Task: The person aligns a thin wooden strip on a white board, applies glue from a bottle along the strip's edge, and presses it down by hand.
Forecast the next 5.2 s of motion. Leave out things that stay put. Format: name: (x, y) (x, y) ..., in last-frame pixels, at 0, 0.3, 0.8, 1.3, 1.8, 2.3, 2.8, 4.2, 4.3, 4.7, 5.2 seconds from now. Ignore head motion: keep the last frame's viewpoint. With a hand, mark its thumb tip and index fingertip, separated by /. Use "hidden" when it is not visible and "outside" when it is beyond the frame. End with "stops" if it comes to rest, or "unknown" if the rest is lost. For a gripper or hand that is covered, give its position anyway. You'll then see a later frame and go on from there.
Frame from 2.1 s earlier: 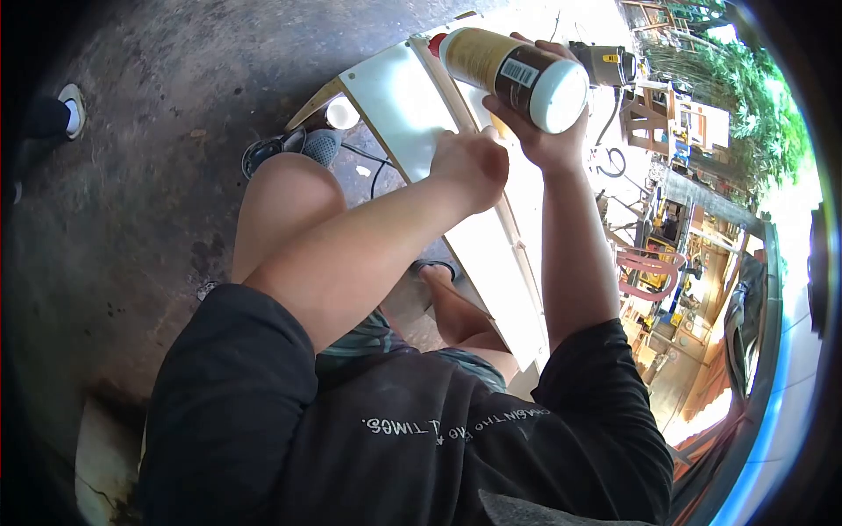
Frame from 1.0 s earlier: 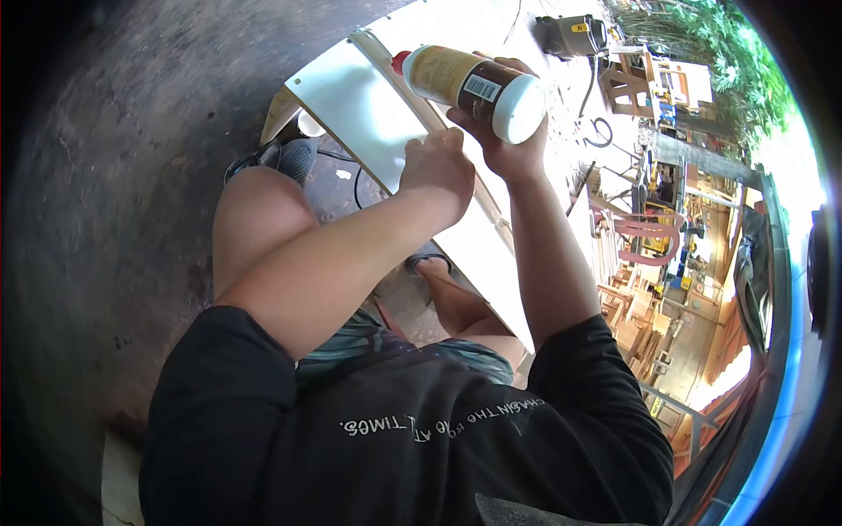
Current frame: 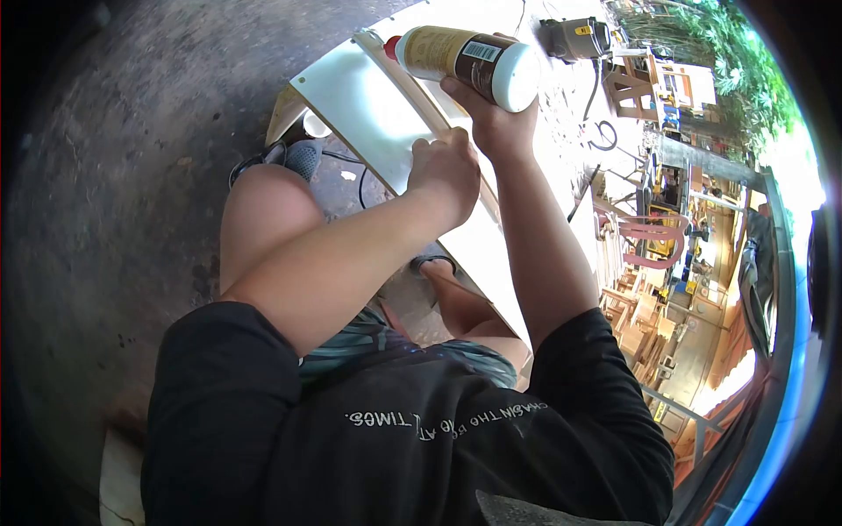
glue bottle with red nozzle: (466, 63) (471, 67) (492, 105) (507, 130) (517, 149) (524, 149) (521, 158) (538, 201) (539, 204) (543, 216) (551, 231)
left hand: (470, 189)/(454, 160) (468, 187)/(453, 154) (464, 194)/(454, 154) (479, 220)/(469, 186) (483, 246)/(463, 222) (480, 156)/(488, 108) (434, 113)/(458, 83) (427, 107)/(443, 87) (427, 107)/(442, 87) (460, 134)/(477, 112) (475, 168)/(484, 154)
right hand: (443, 83)/(479, 46) (448, 89)/(484, 53) (470, 127)/(508, 88) (483, 152)/(519, 112) (495, 169)/(528, 133) (496, 169)/(520, 143) (499, 163)/(527, 145) (522, 206)/(538, 194) (523, 210)/(539, 199) (529, 221)/(542, 210) (537, 235)/(551, 223)

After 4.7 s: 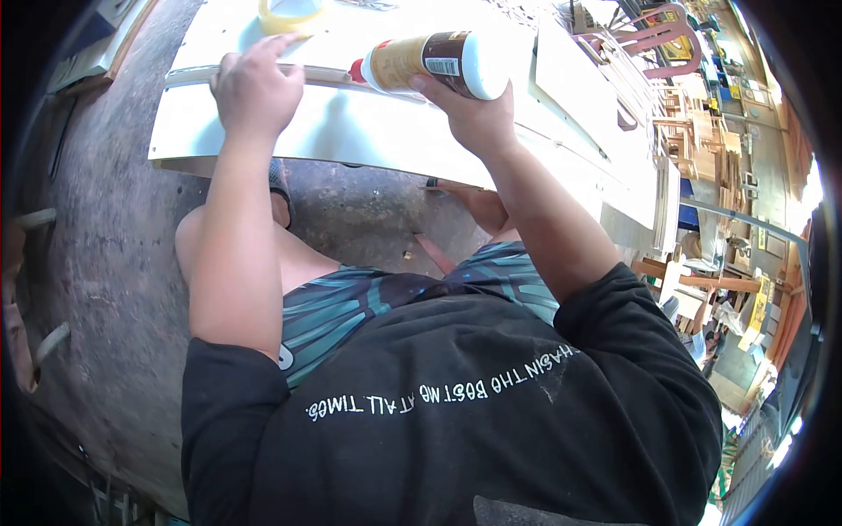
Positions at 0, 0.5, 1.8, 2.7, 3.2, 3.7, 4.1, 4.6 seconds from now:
glue bottle with red nozzle: (433, 64) (460, 73) (500, 97) (516, 100) (521, 102) (528, 108) (530, 114) (538, 121)
left hand: (292, 65)/(292, 36) (341, 76)/(343, 57) (337, 74)/(340, 57) (420, 98)/(421, 72) (436, 100)/(434, 79) (436, 100)/(434, 89) stops
right hand: (412, 83)/(433, 59) (440, 89)/(459, 65) (487, 108)/(505, 85) (504, 111)/(521, 87) (507, 119)/(525, 86) (516, 129)/(538, 85) (518, 133)/(543, 90) (526, 138)/(550, 99)

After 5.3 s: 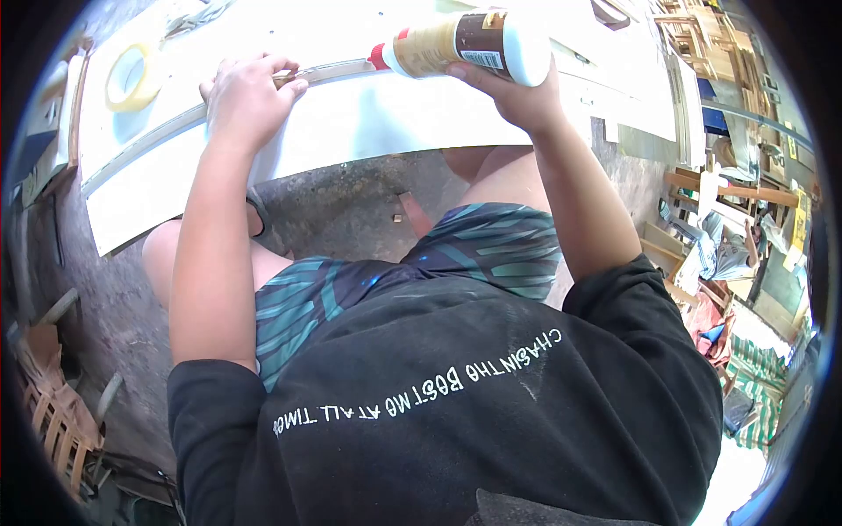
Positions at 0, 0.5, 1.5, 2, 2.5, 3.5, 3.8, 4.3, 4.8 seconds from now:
glue bottle with red nozzle: (460, 47) (494, 47) (565, 58) (576, 65) (579, 64) (568, 48) (567, 48) (620, 117) (623, 131)
left hand: (297, 84)/(289, 70) (296, 82)/(284, 68) (293, 82)/(279, 67) (291, 82)/(278, 68) (290, 83)/(276, 68) (290, 82)/(273, 66) (289, 83)/(276, 67) (463, 136)/(463, 71) (570, 183)/(576, 105)
right hand: (447, 73)/(466, 36) (484, 67)/(497, 40) (550, 73)/(563, 47) (563, 80)/(578, 55) (567, 79)/(580, 50) (573, 60)/(575, 17) (567, 64)/(569, 23) (641, 124)/(639, 96) (599, 133)/(602, 98)

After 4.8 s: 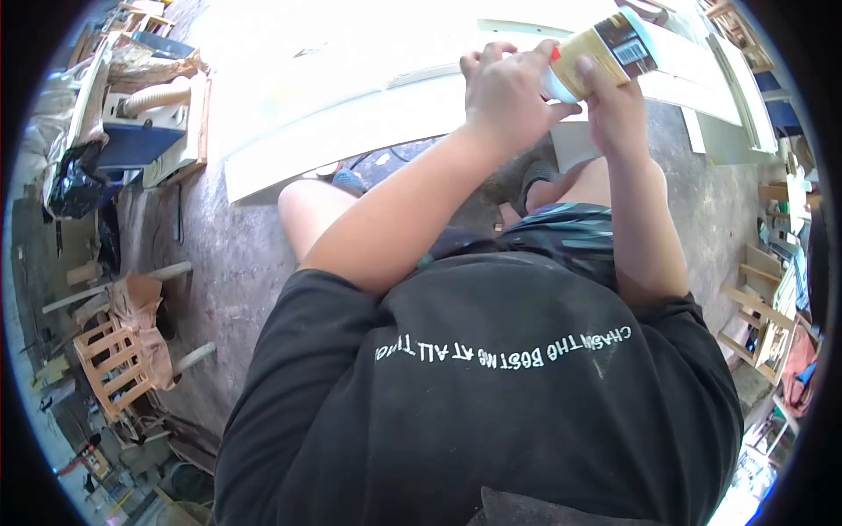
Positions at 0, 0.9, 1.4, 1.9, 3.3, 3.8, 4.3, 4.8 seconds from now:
glue bottle with red nozzle: (599, 57) (566, 25) (562, 29) (561, 28) (593, 41) (598, 43) (607, 43) (624, 46)
left hand: (578, 111)/(552, 48) (514, 64)/(507, 55) (512, 63)/(508, 55) (511, 62)/(505, 54) (515, 62)/(509, 50) (540, 64)/(533, 53) stops
right hand: (577, 62)/(580, 42) (560, 22)/(565, 12) (559, 24)/(570, 12) (558, 25)/(566, 11) (578, 51)/(585, 37) (579, 49)/(587, 38) (589, 48)/(600, 38) (605, 50)/(614, 43)

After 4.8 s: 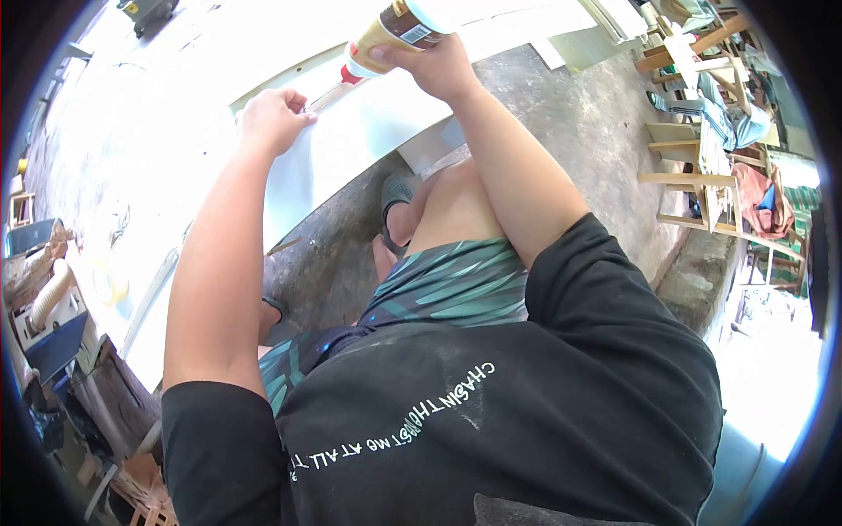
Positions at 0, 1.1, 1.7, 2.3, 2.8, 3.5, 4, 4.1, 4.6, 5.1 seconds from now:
glue bottle with red nozzle: (399, 32) (467, 10) outside outside outside outside outside (557, 0) (558, 6) (560, 10)
left hand: (312, 117)/(301, 106) (312, 116)/(301, 105) (313, 116)/(303, 106) (313, 117)/(303, 105) (315, 117)/(305, 105) (317, 116)/(308, 103) (389, 64)/(375, 40) (435, 40)/(420, 19) (506, 15)/(490, 4) (502, 18)/(493, 13)
right hand: (373, 56)/(386, 34) (448, 21)/(454, 9) (514, 0)/outside outside outside outside outside (539, 3)/outside (543, 7)/(553, 4) (546, 6)/(551, 8)

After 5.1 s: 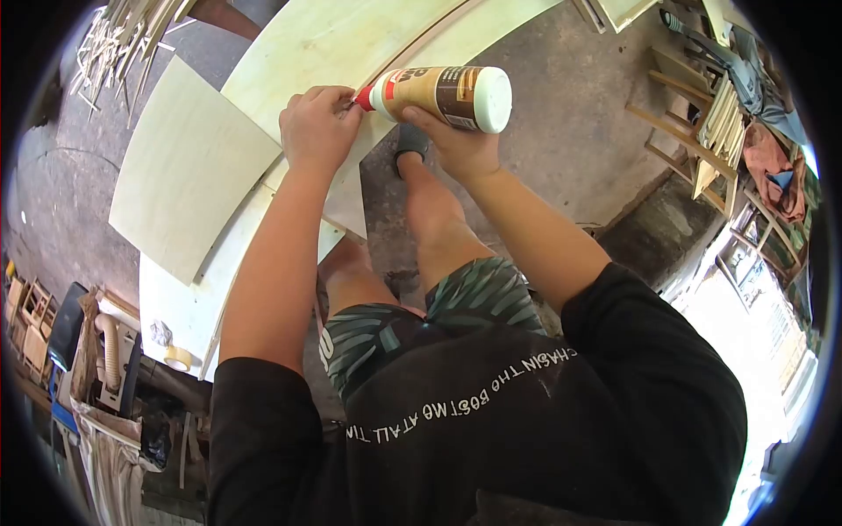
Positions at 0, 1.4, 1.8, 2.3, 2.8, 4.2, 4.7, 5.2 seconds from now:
glue bottle with red nozzle: (438, 97) (526, 24) (558, 7) (556, 5) (533, 19) (446, 72) (492, 33) outside
right hand: (405, 116)/(427, 83) (504, 25)/(519, 10) (542, 3)/outside (534, 9)/outside (506, 31)/(520, 6) (417, 108)/(427, 59) (464, 52)/(477, 19) outside

